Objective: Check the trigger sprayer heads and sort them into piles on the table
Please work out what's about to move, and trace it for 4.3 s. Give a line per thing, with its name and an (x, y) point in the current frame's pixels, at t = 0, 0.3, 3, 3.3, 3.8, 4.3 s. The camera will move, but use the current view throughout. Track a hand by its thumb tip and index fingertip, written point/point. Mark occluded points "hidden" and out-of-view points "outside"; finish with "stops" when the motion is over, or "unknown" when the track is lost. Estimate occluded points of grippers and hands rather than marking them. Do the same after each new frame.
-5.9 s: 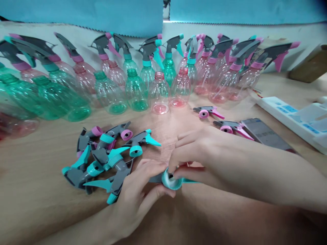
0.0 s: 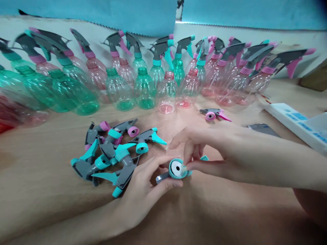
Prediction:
teal and grey trigger sprayer head: (175, 172) (177, 174) (183, 188) (183, 191) (180, 179) (181, 180)
white ring gasket: (177, 168) (179, 171) (183, 185) (183, 182) (182, 177) (182, 177)
left hand: (178, 181)/(181, 163) (180, 184)/(180, 163) (179, 192)/(186, 192) (178, 190)/(184, 197) (180, 185)/(186, 186) (181, 189)/(187, 172)
right hand: (188, 165)/(179, 161) (191, 167)/(180, 164) (197, 186)/(186, 198) (194, 191)/(181, 206) (195, 175)/(188, 183) (201, 164)/(196, 170)

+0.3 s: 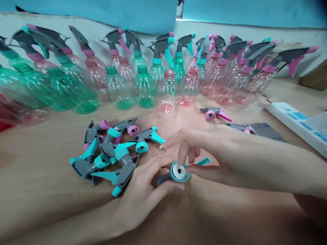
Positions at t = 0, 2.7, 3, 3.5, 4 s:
teal and grey trigger sprayer head: (177, 174) (183, 187) (184, 191) (181, 179) (181, 180)
white ring gasket: (179, 171) (184, 185) (183, 181) (182, 177) (182, 177)
left hand: (180, 183)/(180, 162) (180, 191)/(186, 191) (178, 189)/(184, 196) (180, 185)/(186, 186) (182, 189)/(187, 172)
right hand: (191, 167)/(181, 163) (197, 186)/(187, 197) (195, 190)/(181, 205) (195, 175)/(189, 183) (201, 163)/(197, 169)

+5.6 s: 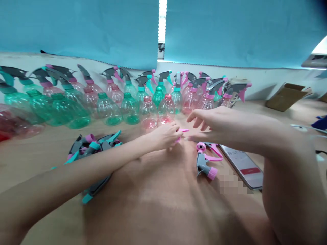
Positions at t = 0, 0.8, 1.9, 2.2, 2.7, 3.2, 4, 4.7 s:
pink and grey trigger sprayer head: (178, 136) (135, 183) (128, 184) (125, 183) (123, 184) (121, 184) (125, 186) (127, 185)
left hand: (181, 141)/(184, 136) (146, 187)/(149, 167) (142, 189)/(144, 170) (143, 191)/(145, 176) (142, 189)/(148, 177) (141, 186)/(146, 177) (141, 187)/(144, 182) (141, 189)/(146, 179)
right hand: (191, 135)/(191, 128) (164, 137)/(166, 136) (151, 174)/(155, 177) (141, 182)/(143, 185) (140, 187)/(145, 178) (144, 185)/(140, 181) (152, 181)/(142, 182) (152, 184)/(145, 185)

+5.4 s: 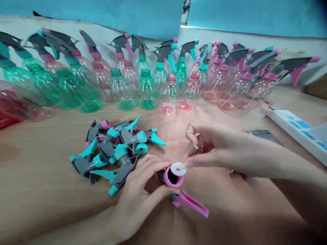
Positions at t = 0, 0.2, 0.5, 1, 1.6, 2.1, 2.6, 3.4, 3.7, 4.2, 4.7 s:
pink and grey trigger sprayer head: (175, 184) (175, 184) (175, 185) (175, 185) (175, 186) (175, 187) (177, 190) (179, 194) (178, 193) (178, 193) (182, 194)
white ring gasket: (178, 169) (177, 170) (176, 178) (175, 177) (174, 178) (174, 179) (176, 180) (180, 183) (178, 181) (179, 182) (185, 189)
left hand: (177, 186)/(176, 169) (177, 186)/(177, 168) (176, 187)/(177, 167) (176, 186)/(180, 169) (176, 187)/(178, 172) (177, 188)/(180, 168) (181, 192)/(178, 183) (183, 196)/(184, 181) (183, 195)/(181, 182) (183, 192)/(179, 188) (186, 198)/(188, 177)
right hand: (188, 164)/(198, 151) (185, 169)/(189, 160) (190, 172)/(193, 167) (184, 175)/(189, 173) (182, 180)/(185, 176) (184, 177)/(182, 179) unknown

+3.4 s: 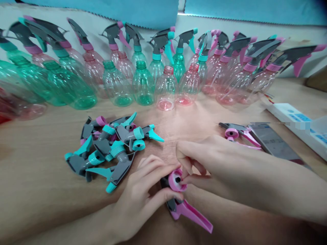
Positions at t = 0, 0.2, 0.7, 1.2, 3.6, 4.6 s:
pink and grey trigger sprayer head: (177, 191) (175, 189) (176, 189) (181, 192) (148, 126) (148, 126)
pink and grey trigger sprayer head: (235, 131) (235, 131) (235, 131) hidden (222, 136) (186, 172)
white ring gasket: (177, 180) (175, 178) (176, 179) (182, 185) (148, 129) (148, 129)
white ring gasket: (231, 133) (231, 133) (231, 133) hidden hidden (183, 168)
left hand: (181, 192)/(182, 177) (181, 192)/(179, 179) (180, 189)/(177, 184) (183, 195)/(186, 173) (212, 139)/(212, 139) (186, 173)/(186, 162)
right hand: (199, 177)/(202, 182) (185, 177)/(185, 175) (189, 175)/(184, 186) (204, 175)/(204, 178) (253, 145)/(240, 127) (196, 166)/(196, 169)

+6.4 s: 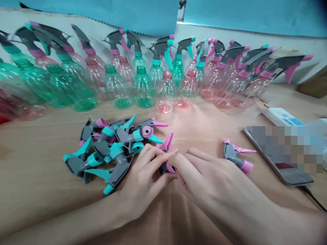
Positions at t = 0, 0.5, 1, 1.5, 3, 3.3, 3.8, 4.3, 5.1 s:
pink and grey trigger sprayer head: (168, 161) (170, 165) stops
white ring gasket: hidden (179, 155) (176, 166) (175, 167) (173, 168) (173, 167) (174, 169) (174, 167) (173, 165)
left hand: (168, 166)/(179, 157) (177, 173)/(179, 158) (178, 173)/(180, 160) (177, 173)/(180, 161) (175, 176)/(178, 165) (173, 173)/(180, 163) (174, 174)/(178, 167) (177, 175)/(177, 170) (173, 173)/(176, 174)
right hand: (194, 172)/(177, 179) (199, 163)/(203, 178) (186, 159)/(194, 158) (188, 161)/(193, 164) (192, 172)/(187, 169) (186, 172)/(187, 171) (185, 177)/(186, 170) (183, 176)/(178, 167) (193, 171)/(181, 170)

